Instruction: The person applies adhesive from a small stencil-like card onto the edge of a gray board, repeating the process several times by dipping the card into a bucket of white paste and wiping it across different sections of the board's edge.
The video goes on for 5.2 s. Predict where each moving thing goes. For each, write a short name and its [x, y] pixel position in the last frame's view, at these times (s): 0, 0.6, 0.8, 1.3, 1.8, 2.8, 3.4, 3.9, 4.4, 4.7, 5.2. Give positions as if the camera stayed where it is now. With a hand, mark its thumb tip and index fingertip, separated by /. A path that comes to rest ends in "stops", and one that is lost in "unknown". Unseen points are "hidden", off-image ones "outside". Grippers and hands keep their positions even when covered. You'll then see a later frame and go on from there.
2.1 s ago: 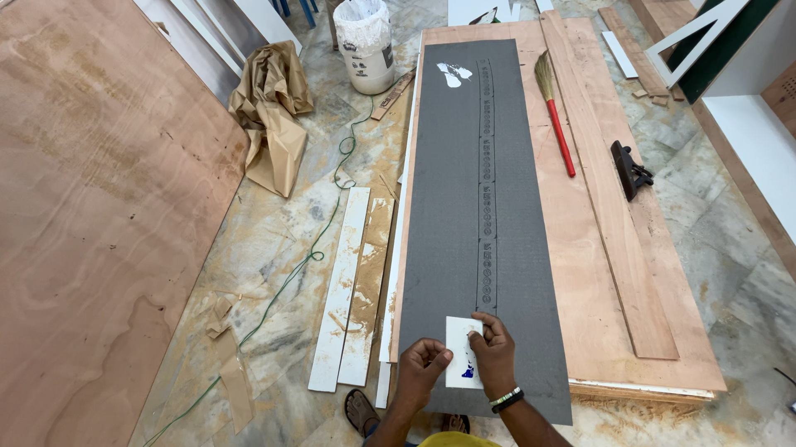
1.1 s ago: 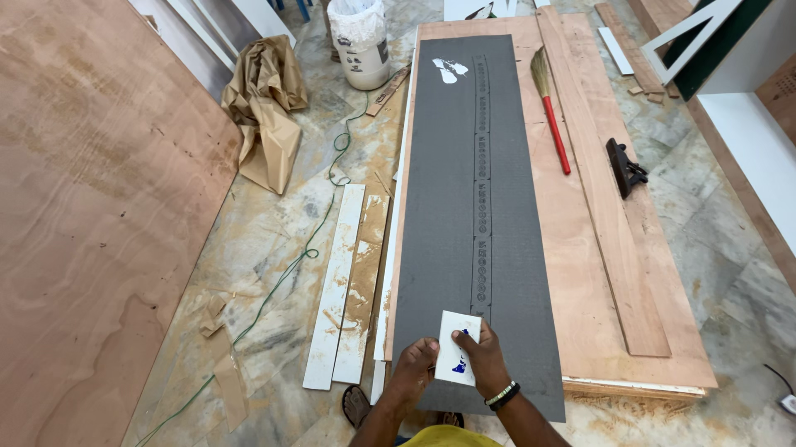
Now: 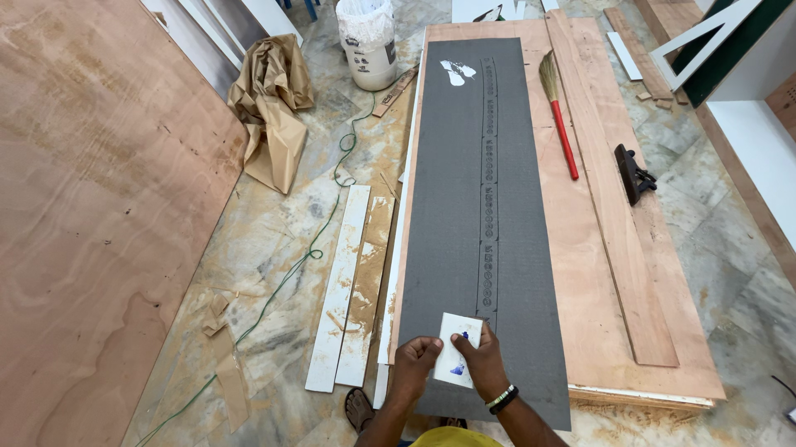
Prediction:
left hand: [438, 341]/[444, 345] [450, 361]/[443, 367] [444, 352]/[443, 361] [438, 358]/[435, 366] [427, 354]/[432, 354] [429, 357]/[429, 362] [420, 347]/[428, 348] [418, 343]/[427, 347] [417, 342]/[423, 344] [420, 345]/[424, 346] [428, 349]/[428, 343]

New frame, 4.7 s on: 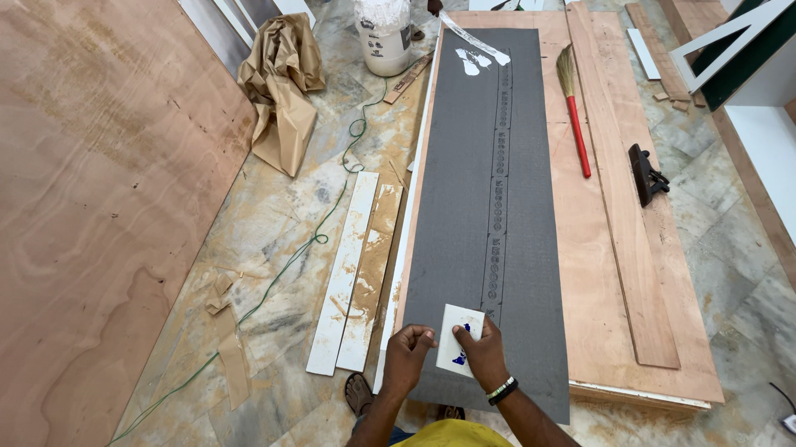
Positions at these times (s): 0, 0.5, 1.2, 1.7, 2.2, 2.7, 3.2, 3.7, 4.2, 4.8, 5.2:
small white card with blue marks: [460, 340] [459, 341] [460, 343] [460, 343] [456, 344] [456, 346] [473, 351] [486, 338] [488, 328] [470, 311] [473, 318]
left hand: [430, 333]/[434, 334] [438, 337]/[438, 331] [447, 348]/[444, 352] [444, 348]/[443, 348] [446, 347]/[446, 350] [446, 354]/[442, 352] [454, 355]/[450, 357] [470, 343]/[469, 345] [482, 334]/[482, 343] [471, 345]/[469, 357] [457, 341]/[455, 355]
right hand: [455, 327]/[461, 325] [455, 328]/[460, 325] [456, 330]/[460, 327] [454, 331]/[458, 328] [452, 330]/[455, 329] [452, 332]/[454, 331] [474, 332]/[478, 333] [486, 333]/[491, 329] [500, 325]/[507, 322] [479, 308]/[482, 305] [480, 304]/[482, 306]

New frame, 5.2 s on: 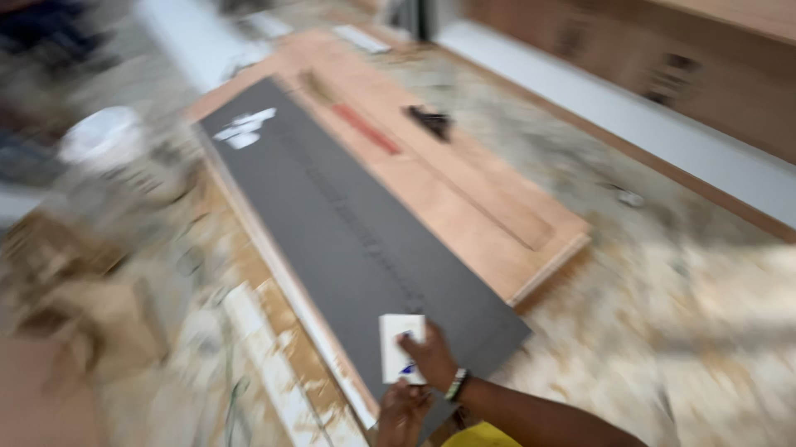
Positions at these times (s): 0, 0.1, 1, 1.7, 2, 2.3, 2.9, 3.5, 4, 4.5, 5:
small white card with blue marks: [403, 349] [411, 347] [400, 349] [391, 357] [394, 352] [390, 358] [390, 400] [396, 422] [394, 421] [357, 436] [360, 440]
left hand: [408, 378]/[415, 390] [406, 377]/[414, 390] [401, 383]/[407, 381] [391, 383]/[397, 388] [382, 385]/[390, 389] [366, 398]/[376, 401] [350, 414]/[367, 401] [368, 403]/[384, 386] [365, 404]/[381, 390] [321, 428]/[339, 422] [332, 426]/[330, 413]
right hand: [396, 336]/[401, 335] [404, 335]/[408, 332] [392, 338]/[395, 335] [386, 363]/[391, 364] [390, 355]/[396, 360] [386, 356]/[388, 349] [391, 389]/[384, 385] [398, 405]/[389, 408] [398, 402]/[390, 408] [402, 387]/[400, 395] [399, 446]/[388, 426]

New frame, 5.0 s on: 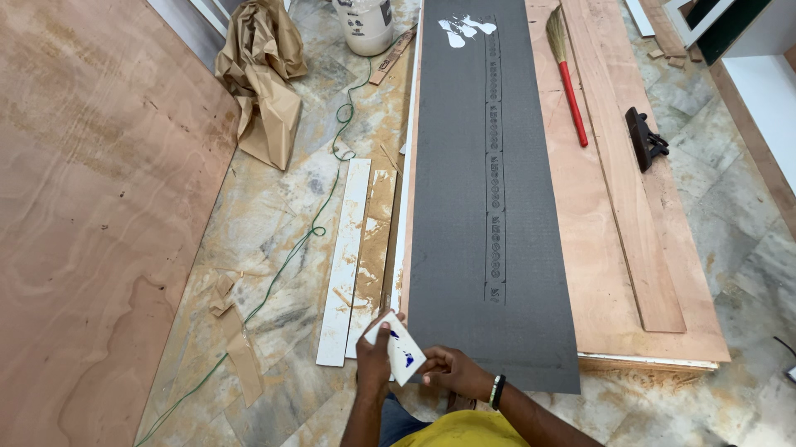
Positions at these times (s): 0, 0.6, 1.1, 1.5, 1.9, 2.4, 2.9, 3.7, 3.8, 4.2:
small white card with blue marks: [397, 348] [430, 354] [435, 351] [439, 341] [441, 337] [435, 338] [461, 309] [421, 347] [426, 344] [437, 336]
left hand: [386, 322]/[387, 312] [423, 340]/[410, 325] [429, 336]/[423, 333] [434, 327]/[424, 318] [435, 328]/[430, 323] [432, 331]/[427, 325] [422, 343]/[407, 346] [423, 330]/[415, 331] [422, 329]/[419, 327] [420, 332]/[419, 325]
right hand: [423, 377]/[421, 356] [429, 351]/[426, 349] [433, 346]/[431, 342] [437, 337]/[434, 337] [438, 334]/[436, 333] [436, 334]/[432, 333] [464, 307]/[459, 310] [428, 349]/[422, 349] [435, 345]/[428, 345] [447, 337]/[437, 335]

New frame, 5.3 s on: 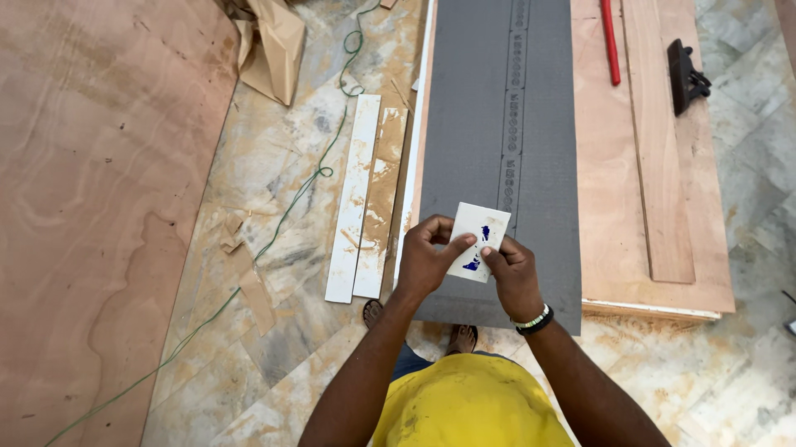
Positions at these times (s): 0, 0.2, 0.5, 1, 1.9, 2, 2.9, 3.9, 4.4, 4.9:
small white card with blue marks: [476, 242] [473, 248] [476, 245] [473, 246] [486, 260] [487, 261] [478, 258] [464, 262] [457, 260] [397, 239]
left hand: [473, 238]/[462, 233] [463, 250]/[457, 249] [462, 257]/[458, 240] [453, 253]/[454, 243] [469, 274]/[469, 259] [469, 275]/[470, 260] [462, 271]/[463, 259] [461, 265]/[458, 265] [453, 261]/[452, 263] [392, 241]/[396, 248]
right hand: [484, 248]/[476, 248] [484, 251]/[475, 252] [487, 248]/[477, 249] [478, 254]/[473, 252] [506, 242]/[495, 247] [507, 244]/[496, 249] [496, 241]/[485, 245] [484, 252]/[473, 255] [477, 253]/[463, 249] [521, 310]/[523, 311]

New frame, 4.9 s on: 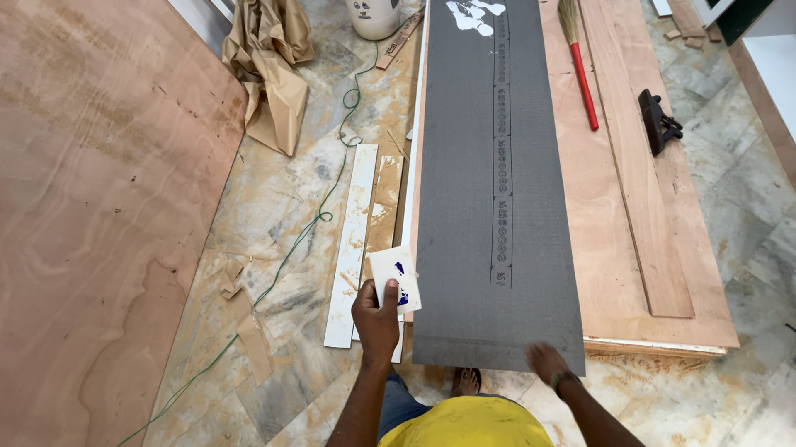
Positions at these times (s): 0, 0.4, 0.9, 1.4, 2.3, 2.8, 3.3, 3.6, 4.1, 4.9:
small white card with blue marks: [396, 279] [400, 276] [449, 304] [448, 316] [445, 323] [445, 318] [448, 307] [451, 307] [456, 313] [463, 309]
left hand: [392, 281]/[395, 287] [398, 280]/[402, 284] [439, 300]/[442, 313] [443, 309]/[442, 319] [447, 310]/[445, 315] [449, 315]/[443, 316] [437, 307]/[436, 308] [441, 303]/[441, 306] [439, 313]/[440, 313] [428, 303]/[430, 298]
right hand: [523, 351]/[524, 352] [536, 394]/[546, 408] [452, 291]/[449, 298] [458, 288]/[454, 298] [462, 305]/[450, 305] [459, 295]/[453, 304] [465, 291]/[458, 296] [463, 290]/[458, 294] [456, 298]/[454, 307] [466, 291]/[465, 297]

